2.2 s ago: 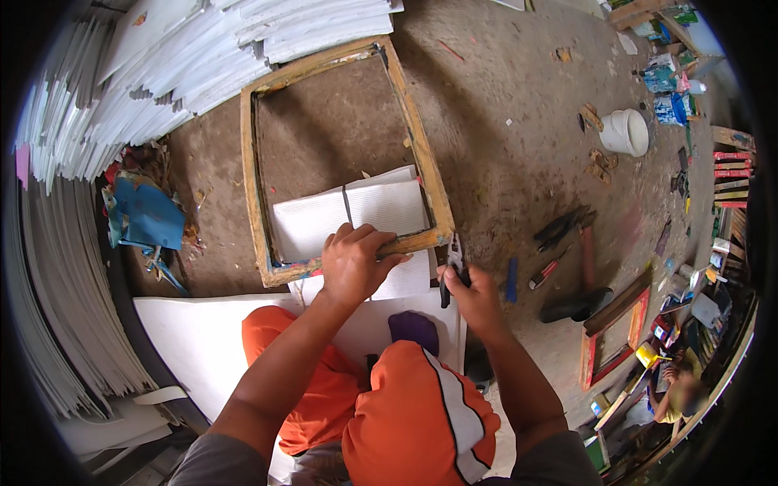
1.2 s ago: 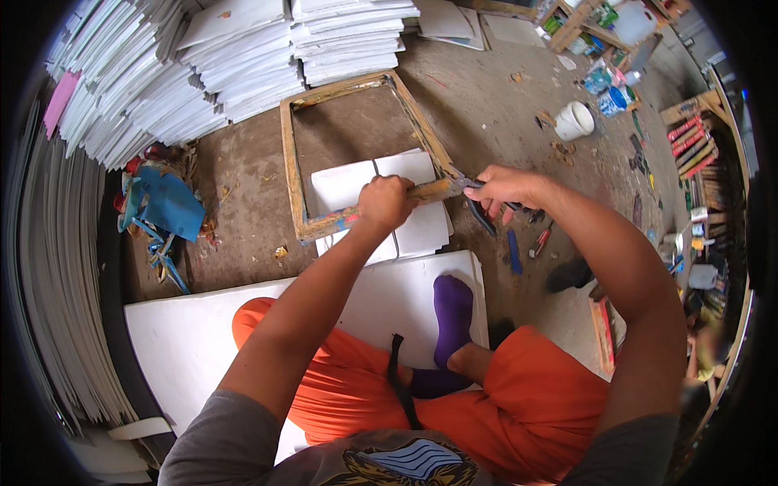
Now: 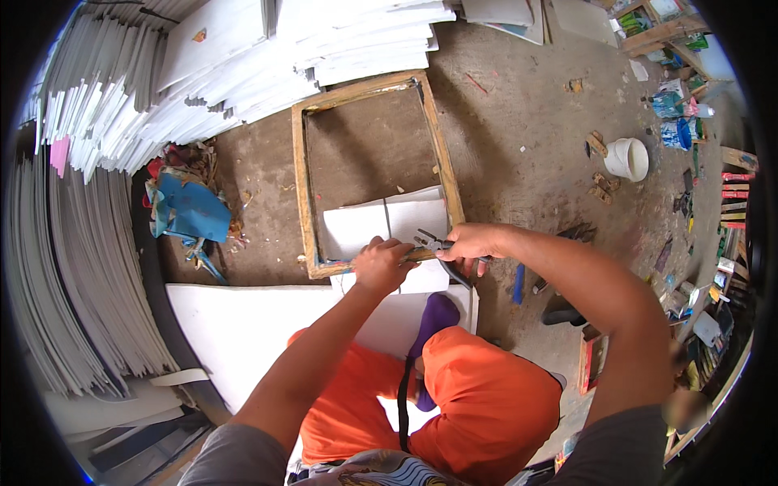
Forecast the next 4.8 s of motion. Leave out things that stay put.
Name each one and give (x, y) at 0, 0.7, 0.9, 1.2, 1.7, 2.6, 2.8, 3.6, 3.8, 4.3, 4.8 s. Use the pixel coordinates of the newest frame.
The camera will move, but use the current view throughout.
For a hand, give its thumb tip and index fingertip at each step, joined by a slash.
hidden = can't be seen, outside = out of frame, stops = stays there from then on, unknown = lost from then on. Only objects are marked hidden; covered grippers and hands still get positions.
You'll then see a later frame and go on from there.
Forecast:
black-handled pliers: (451, 252) (462, 286) (459, 283) (460, 276) (434, 287) (445, 281) (438, 284) (426, 277) (432, 273) stops
left hand: (414, 265)/(411, 249) (420, 261)/(415, 248) (422, 263)/(418, 249) (425, 260)/(420, 249) (406, 266)/(402, 251) (424, 267)/(423, 252) (420, 263)/(419, 249) (414, 252)/(409, 233) stops
right hand: (437, 256)/(448, 261) (452, 285)/(457, 291) (449, 283)/(458, 287) (455, 272)/(460, 280) (435, 274)/(421, 291) (434, 276)/(433, 284) (432, 269)/(428, 281) (419, 276)/(418, 278) (423, 272)/(423, 275) (429, 258)/(421, 272) (423, 263)/(425, 270)

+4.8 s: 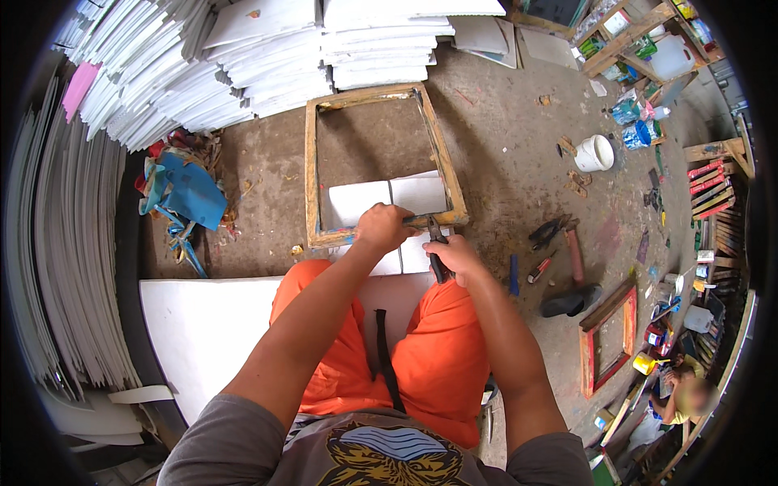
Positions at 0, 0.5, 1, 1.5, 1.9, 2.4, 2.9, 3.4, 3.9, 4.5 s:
black-handled pliers: (438, 247) (435, 247) (436, 238) (440, 255) (428, 250) (432, 249) (431, 248) (430, 244) (447, 242) (454, 247)
left hand: (418, 235)/(410, 217) (417, 234)/(411, 217) (418, 233)/(410, 216) (407, 231)/(401, 211) (401, 235)/(395, 218) stops
right hand: (426, 241)/(428, 251) (434, 232)/(421, 250) (426, 240)/(435, 252) (438, 248)/(432, 258) (425, 242)/(418, 257) (429, 234)/(421, 253) (426, 236)/(420, 254) (430, 229)/(416, 250) (439, 228)/(432, 245) (449, 233)/(439, 244)

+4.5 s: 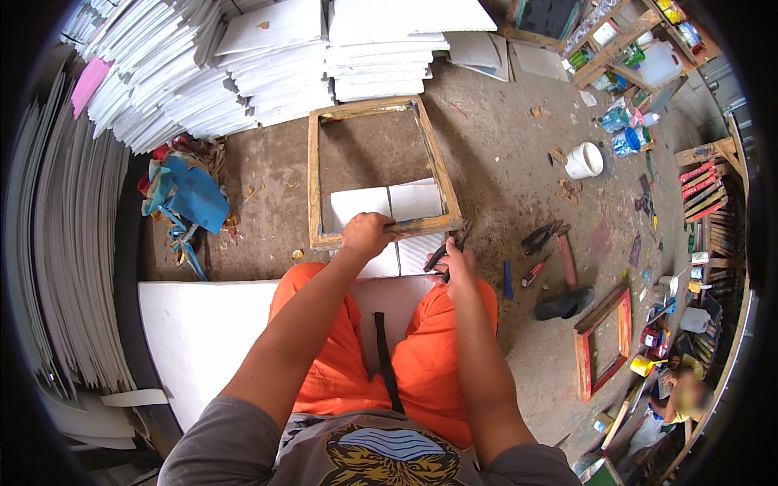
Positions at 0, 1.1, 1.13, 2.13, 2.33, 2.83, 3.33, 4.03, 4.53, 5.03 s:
black-handled pliers: (450, 252) (419, 249) (418, 249) (409, 250) (413, 252) (435, 250) (399, 251) (413, 243) (412, 260) (409, 251)
left hand: (399, 238)/(392, 222) (398, 238)/(393, 222) (398, 238)/(393, 222) (384, 241)/(379, 224) (384, 241)/(380, 225) (385, 239)/(382, 222) (385, 239)/(380, 222) (386, 239)/(380, 222) (393, 240)/(385, 227) (385, 242)/(378, 230)
right hand: (444, 237)/(434, 249) (412, 238)/(406, 256) (410, 239)/(406, 256) (411, 236)/(394, 252) (411, 235)/(395, 253) (433, 235)/(423, 246) (403, 237)/(386, 252) (401, 242)/(405, 251) (410, 252)/(403, 263) (409, 238)/(395, 254)

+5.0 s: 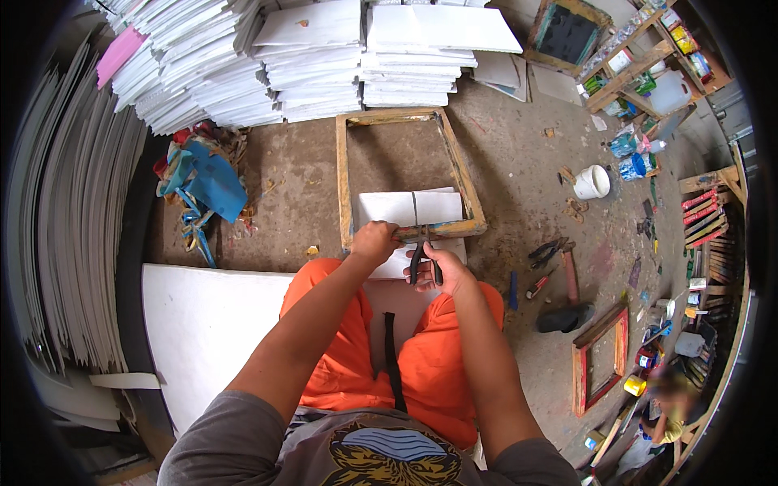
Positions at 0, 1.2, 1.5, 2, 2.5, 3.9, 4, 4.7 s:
black-handled pliers: (424, 255) (418, 261) (421, 258) (423, 256) (419, 246) (413, 274) (413, 275) (420, 267)
right hand: (426, 242)/(410, 257) (414, 252)/(406, 267) (420, 244)/(404, 261) (419, 241)/(407, 261) (409, 244)/(413, 262) (411, 267)/(407, 277) (411, 264)/(406, 275) (415, 255)/(407, 273)

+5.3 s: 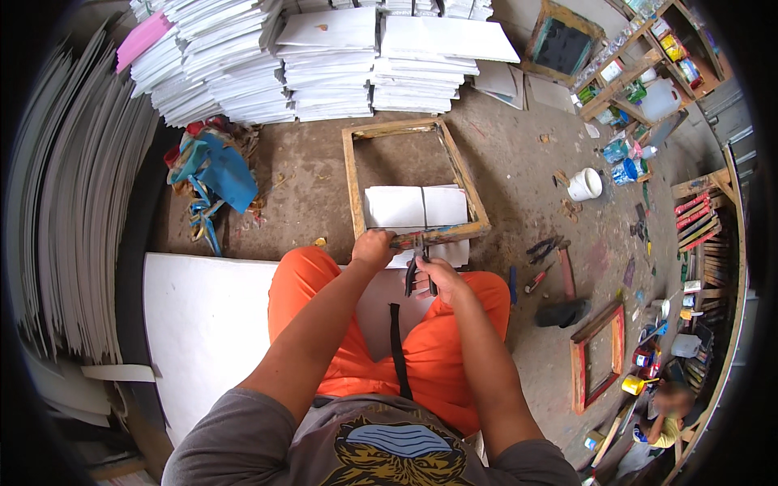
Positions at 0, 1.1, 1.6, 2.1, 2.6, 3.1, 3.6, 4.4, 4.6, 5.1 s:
black-handled pliers: (421, 264) (420, 264) (425, 264) (423, 259) (418, 260) (451, 253) (412, 268) (414, 263) (412, 260) (459, 247)
right hand: (418, 256)/(409, 266) (417, 257)/(412, 273) (417, 260)/(422, 274) (425, 249)/(408, 265) (416, 246)/(406, 263) (451, 241)/(442, 252) (409, 261)/(405, 276) (411, 249)/(404, 267) (409, 252)/(412, 268) (463, 236)/(451, 245)

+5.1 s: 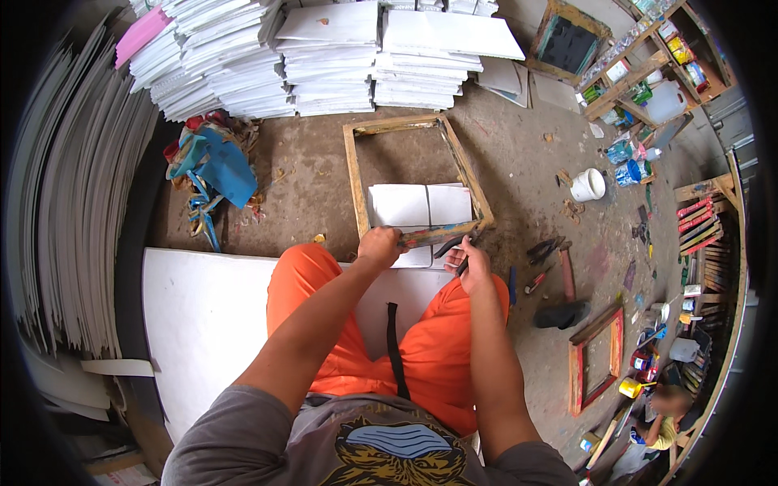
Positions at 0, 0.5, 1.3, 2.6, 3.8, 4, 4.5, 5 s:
black-handled pliers: (459, 247) (410, 266) (415, 261) (407, 271) (410, 265) (403, 266) (403, 261) (411, 251)
left hand: (409, 250)/(398, 239) (390, 255)/(380, 236) stops
right hand: (464, 236)/(451, 244) (407, 260)/(404, 273) (414, 247)/(398, 264) (409, 263)/(402, 277) (408, 256)/(395, 266) (405, 259)/(393, 267) (406, 250)/(388, 261) (402, 264)/(409, 267)

